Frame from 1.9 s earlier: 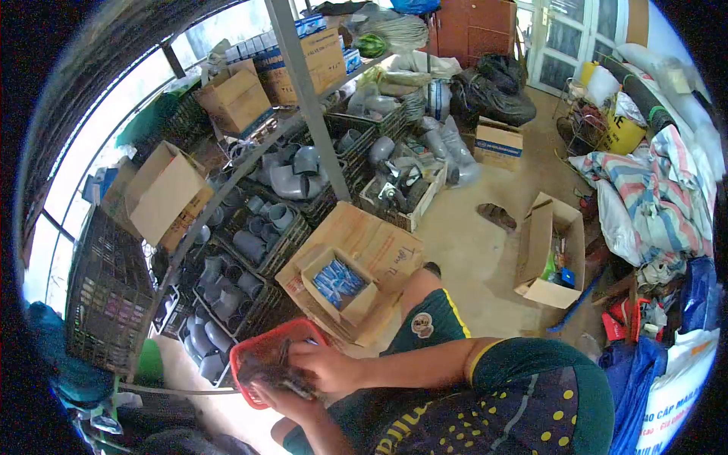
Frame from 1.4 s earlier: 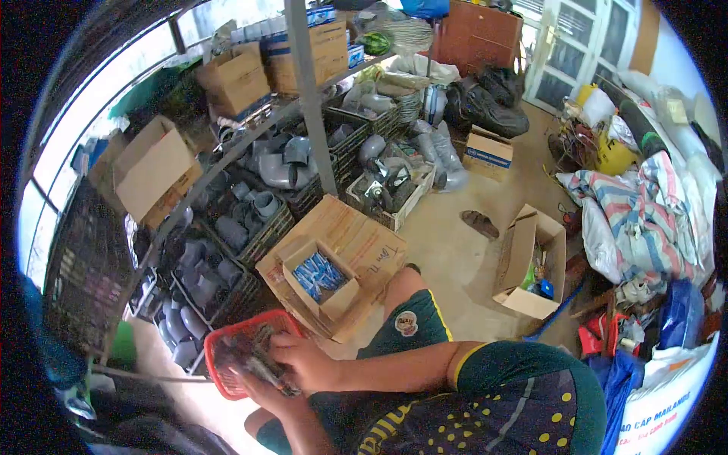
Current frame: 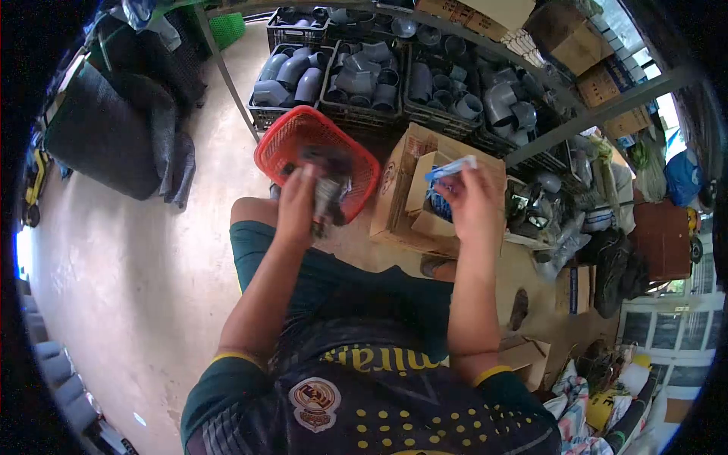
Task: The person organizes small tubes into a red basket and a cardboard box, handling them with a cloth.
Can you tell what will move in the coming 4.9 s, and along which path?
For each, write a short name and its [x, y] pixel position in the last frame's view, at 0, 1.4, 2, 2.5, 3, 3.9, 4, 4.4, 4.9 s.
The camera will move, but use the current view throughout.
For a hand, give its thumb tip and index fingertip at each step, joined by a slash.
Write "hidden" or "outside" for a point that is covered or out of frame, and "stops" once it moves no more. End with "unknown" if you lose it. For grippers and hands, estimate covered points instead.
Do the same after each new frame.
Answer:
dark grey cloth rag: [325, 188] [318, 186] [404, 229] [407, 240] [405, 254] [371, 193] [380, 194] [388, 205] [371, 210]
small blue and white tube: hidden [445, 193] [423, 179] [434, 189] [430, 197] [347, 164] [356, 166] [393, 184] hidden
left hand: [308, 167]/[324, 166] [293, 176]/[317, 173] [402, 201]/[410, 215] [409, 213]/[415, 218] [403, 225]/[410, 229] [350, 181]/[380, 180] [361, 190]/[378, 183] [375, 196]/[387, 189] [354, 180]/[370, 193]
right hand: [468, 166]/[464, 163] [448, 189]/[453, 186] [415, 186]/[419, 179] [435, 182]/[433, 183] [446, 175]/[440, 178] [392, 224]/[391, 216] [390, 221]/[391, 212] [392, 214]/[392, 205] [379, 227]/[376, 221]

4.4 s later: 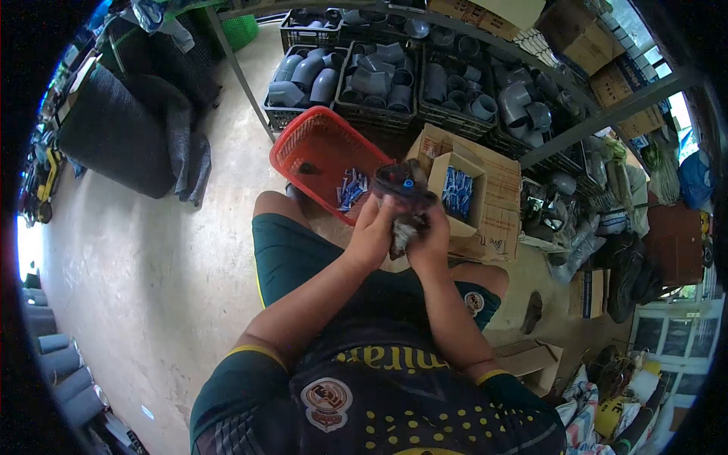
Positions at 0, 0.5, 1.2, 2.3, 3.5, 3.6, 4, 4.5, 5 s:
dark grey cloth rag: [403, 205] [386, 210] [323, 184] [343, 176] [408, 182] [396, 165] [411, 194] [440, 229] [413, 225]
small blue and white tube: hidden hidden hidden [461, 193] hidden hidden hidden hidden [432, 219]
left hand: [390, 195]/[402, 189] [369, 179]/[385, 192] [308, 171]/[323, 161] [323, 167]/[345, 156] [384, 157]/[401, 160] [375, 153]/[393, 154] [393, 178]/[408, 180] [434, 227]/[446, 219] [402, 200]/[411, 199]
right hand: [407, 214]/[407, 204] [394, 227]/[391, 221] [405, 184]/[406, 184] [459, 202]/[463, 202] [412, 218]/[413, 214] [407, 228]/[409, 227] [479, 228]/[484, 224] [461, 229]/[463, 223] [432, 228]/[431, 211]

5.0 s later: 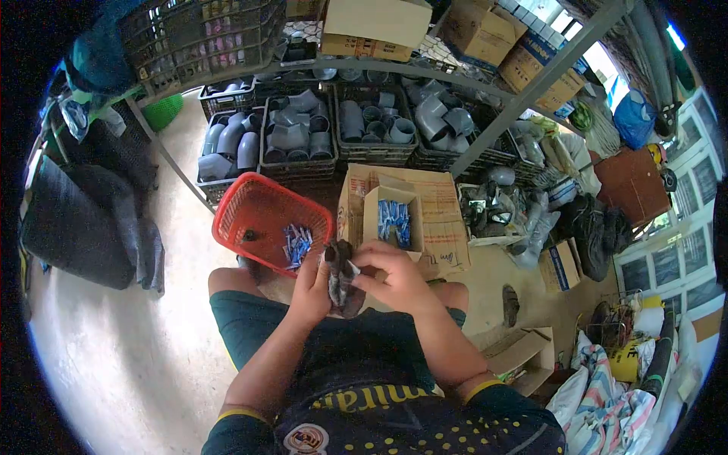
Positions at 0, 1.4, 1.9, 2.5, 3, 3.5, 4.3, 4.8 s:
dark grey cloth rag: [342, 276] [300, 257] [349, 239] [310, 220] [320, 261] [331, 273] [235, 248] [256, 250]
small blue and white tube: hidden [404, 230] [353, 238] [335, 267] [346, 254] [356, 242] [325, 214] hidden
left hand: [325, 258]/[335, 253] [271, 249]/[293, 233] [335, 229]/[359, 210] [297, 217]/[319, 204] [298, 242]/[305, 224] [320, 263]/[332, 254] [225, 246]/[230, 237] [248, 254]/[247, 245]
right hand: [356, 277]/[352, 261] [409, 227]/[414, 228] [371, 267]/[374, 250] [349, 286]/[351, 275] [373, 259]/[374, 252] [356, 270]/[360, 261] [340, 227]/[338, 220] [395, 228]/[399, 230]

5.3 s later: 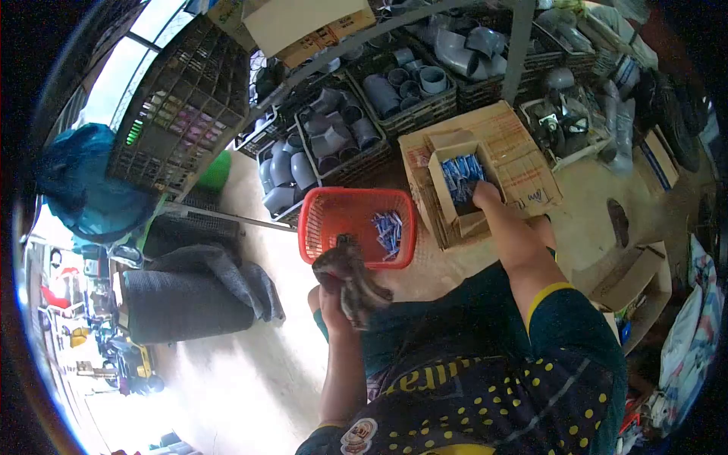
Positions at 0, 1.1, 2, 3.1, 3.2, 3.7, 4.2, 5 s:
dark grey cloth rag: [351, 280] [367, 262] [397, 264] [348, 302] [342, 313] [333, 301] [343, 270] [357, 258]
left hand: [326, 287]/[340, 272] [348, 268]/[361, 252] [389, 269]/[384, 252] [341, 304]/[349, 290] [331, 314]/[332, 288] [315, 297]/[327, 281] [313, 279]/[327, 256] [340, 260]/[347, 246]
right hand: [476, 193]/[478, 190] [389, 292]/[395, 284] [394, 278]/[386, 271] [409, 207]/[407, 212] [400, 218]/[399, 222] [461, 169]/[472, 163] [470, 199]/[474, 187] [393, 286]/[397, 276]

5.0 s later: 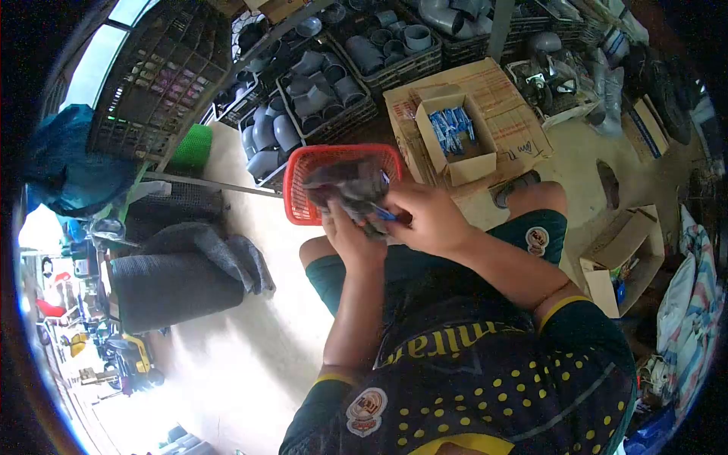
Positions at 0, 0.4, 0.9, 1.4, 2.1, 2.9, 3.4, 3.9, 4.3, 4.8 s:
dark grey cloth rag: [347, 193] [349, 201] [388, 232] [350, 227] [291, 252] [365, 190] [413, 179] [426, 207] [384, 196] [294, 253]
small blue and white tube: [384, 214] [385, 206] [385, 196] [385, 186] hidden hidden hidden hidden hidden hidden
small blue and white tube: hidden hidden hidden hidden hidden [385, 171] [412, 159] [437, 148] [456, 140] [400, 159]
left hand: [329, 195]/[336, 181] [344, 202]/[341, 183] [384, 225]/[391, 210] [337, 222]/[346, 212] [275, 260]/[284, 236] [346, 195]/[361, 176] [402, 182]/[409, 177] [405, 197]/[415, 216] [368, 189]/[364, 189] [270, 253]/[287, 243]
right hand: [388, 221]/[391, 208] [385, 230]/[374, 221] [398, 211]/[393, 199] [398, 174]/[399, 165] [459, 144]/[461, 141] [410, 192]/[408, 179] [433, 198]/[440, 199] [432, 206]/[420, 192] [474, 135]/[472, 132] [405, 147]/[397, 138]

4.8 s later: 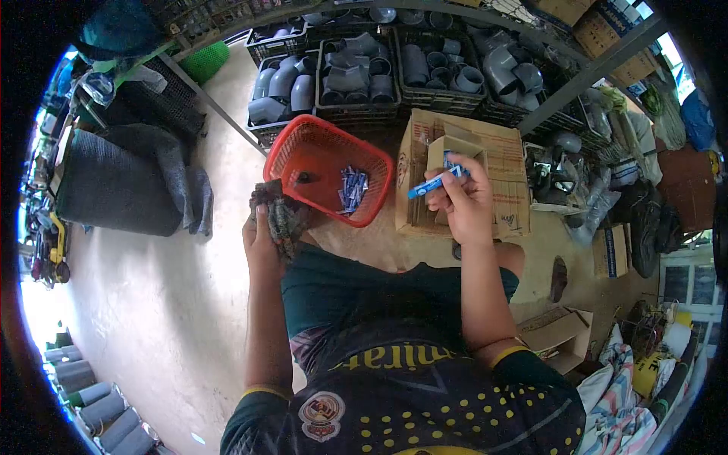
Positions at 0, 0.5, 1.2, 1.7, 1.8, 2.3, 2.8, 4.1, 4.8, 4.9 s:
dark grey cloth rag: [280, 216] [295, 211] [349, 215] [370, 244] [369, 245] [337, 229] [328, 219] [344, 182] [392, 167] [407, 169]
small blue and white tube: [437, 182] [420, 197] [400, 216] [413, 276] [413, 278] [358, 250] [357, 229] hidden hidden hidden
left hand: [256, 205]/[276, 203] [269, 197]/[290, 190] [364, 231]/[353, 198] [382, 275]/[383, 217] [379, 278]/[381, 220] [343, 250]/[331, 198] [338, 246]/[327, 209] [345, 177]/[346, 178] [389, 168]/[391, 165] [401, 170]/[405, 164]
right hand: [449, 174]/[443, 163] [506, 178]/[436, 168] [505, 220]/[452, 177] [398, 246]/[391, 220] [400, 250]/[404, 235] [504, 408]/[517, 393] [487, 334]/[475, 311] [479, 194]/[478, 198] [475, 210]/[478, 211] [477, 212]/[477, 210]

